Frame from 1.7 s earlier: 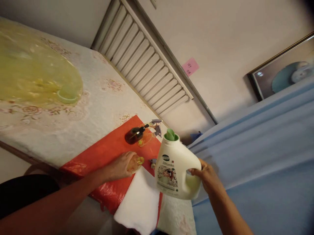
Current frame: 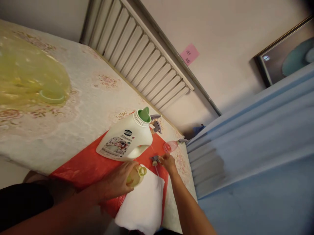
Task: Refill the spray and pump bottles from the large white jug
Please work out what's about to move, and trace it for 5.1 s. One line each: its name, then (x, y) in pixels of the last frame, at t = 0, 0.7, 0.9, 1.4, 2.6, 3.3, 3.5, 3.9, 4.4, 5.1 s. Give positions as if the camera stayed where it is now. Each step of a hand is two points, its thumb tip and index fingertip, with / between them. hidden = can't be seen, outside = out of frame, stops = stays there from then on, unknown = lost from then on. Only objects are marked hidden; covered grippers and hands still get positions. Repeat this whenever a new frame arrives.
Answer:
grey spray head with pale yellow nozzle: hidden (163, 152) (180, 147) (182, 157) (157, 162) (150, 163) (150, 164) (150, 166) stops
left hand: (130, 184)/(139, 165) (131, 182)/(138, 162) (132, 183)/(138, 162) (131, 183)/(138, 162) (130, 184)/(139, 162) (130, 185)/(140, 164) (130, 185)/(140, 164) (131, 189)/(138, 167) (129, 186)/(140, 168) (130, 190)/(139, 167)

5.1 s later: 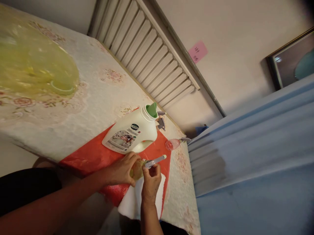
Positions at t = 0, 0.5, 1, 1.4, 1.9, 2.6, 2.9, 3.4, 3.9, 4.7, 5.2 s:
left hand: (133, 182)/(142, 161) (133, 178)/(142, 164) (134, 178)/(144, 161) (134, 179)/(142, 164) (134, 179)/(142, 163) (136, 177)/(142, 164) (134, 179)/(143, 163) (135, 179)/(142, 162) (136, 175)/(141, 164) (138, 174)/(141, 161) (140, 176)/(142, 160)
right hand: (144, 165)/(148, 165) (144, 166)/(145, 163) (146, 166)/(145, 160) (143, 166)/(147, 164) (145, 167)/(146, 163) (143, 166)/(146, 161) (145, 167)/(145, 160) (145, 167)/(145, 161) (144, 166)/(145, 162) (144, 165)/(143, 161) (153, 189)/(153, 180)

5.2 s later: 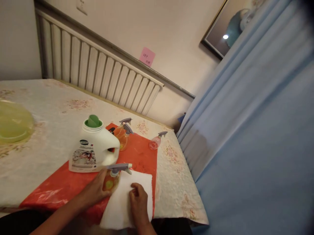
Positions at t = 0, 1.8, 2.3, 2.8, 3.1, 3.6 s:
small round yellow bottle: (111, 182) (146, 139) stops
grey spray head with pale yellow nozzle: (119, 168) (151, 129) stops
left hand: (114, 187)/(114, 171) (149, 137)/(147, 134) (142, 154)/(141, 150) (128, 187)/(131, 179) (128, 187)/(131, 180) (125, 188)/(131, 182)

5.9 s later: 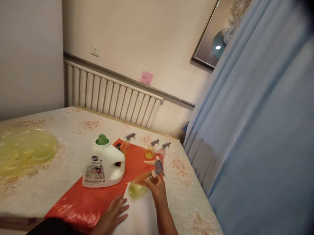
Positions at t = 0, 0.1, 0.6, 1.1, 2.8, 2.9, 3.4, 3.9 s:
tall ribbed yellow bottle: hidden (134, 197) (132, 213) (134, 212) (129, 219) (129, 219) (130, 218) (127, 220)
grey spray head with peach trigger: hidden (155, 174) (153, 181) (157, 184) (154, 187) stops
left hand: (121, 197)/(124, 195) (118, 199)/(125, 193) (121, 206)/(130, 204) (120, 219)/(129, 206) (119, 216)/(128, 211) (120, 217)/(130, 214) (120, 225)/(125, 208) (119, 220)/(127, 215)

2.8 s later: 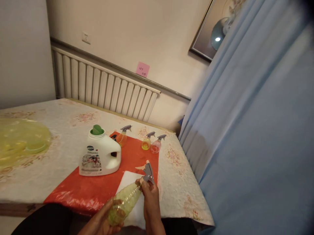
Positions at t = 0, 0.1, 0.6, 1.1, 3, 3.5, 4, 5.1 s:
tall ribbed yellow bottle: (125, 202) (125, 202) (126, 201) (124, 203) (128, 214) (127, 216) (126, 216) (123, 219)
grey spray head with peach trigger: (148, 173) (148, 173) (149, 176) (149, 175) (142, 176) (138, 177) (135, 179) (134, 184)
left hand: (115, 199)/(124, 195) (116, 200)/(125, 197) (116, 206)/(121, 193) (115, 203)/(123, 199) (114, 222)/(126, 202) (117, 234)/(131, 208) (117, 231)/(127, 206) (120, 233)/(124, 207)
right hand: (143, 180)/(140, 179) (143, 179)/(141, 179) (142, 180)/(142, 178) (142, 182)/(144, 176) (139, 186)/(140, 178) (137, 188)/(138, 180) (135, 189)/(136, 184) (131, 196)/(134, 185)

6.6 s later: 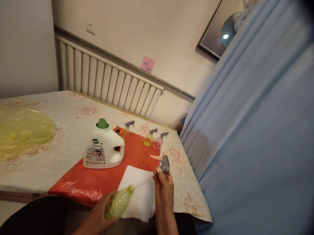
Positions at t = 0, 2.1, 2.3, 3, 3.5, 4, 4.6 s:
large white detergent jug: (103, 147) (91, 146) (78, 142) (109, 117) (133, 146) (132, 163) (130, 166)
tall ribbed yellow bottle: (118, 203) hidden (117, 174) (112, 166) (109, 161) (109, 159) (110, 158)
grey spray head with peach trigger: (164, 164) hidden hidden (115, 147) stops
right hand: (160, 169)/(162, 166) (108, 151)/(111, 147) (97, 147)/(102, 143) (126, 118)/(133, 123) (146, 141)/(153, 143) (141, 157)/(147, 156) (137, 159)/(139, 151)

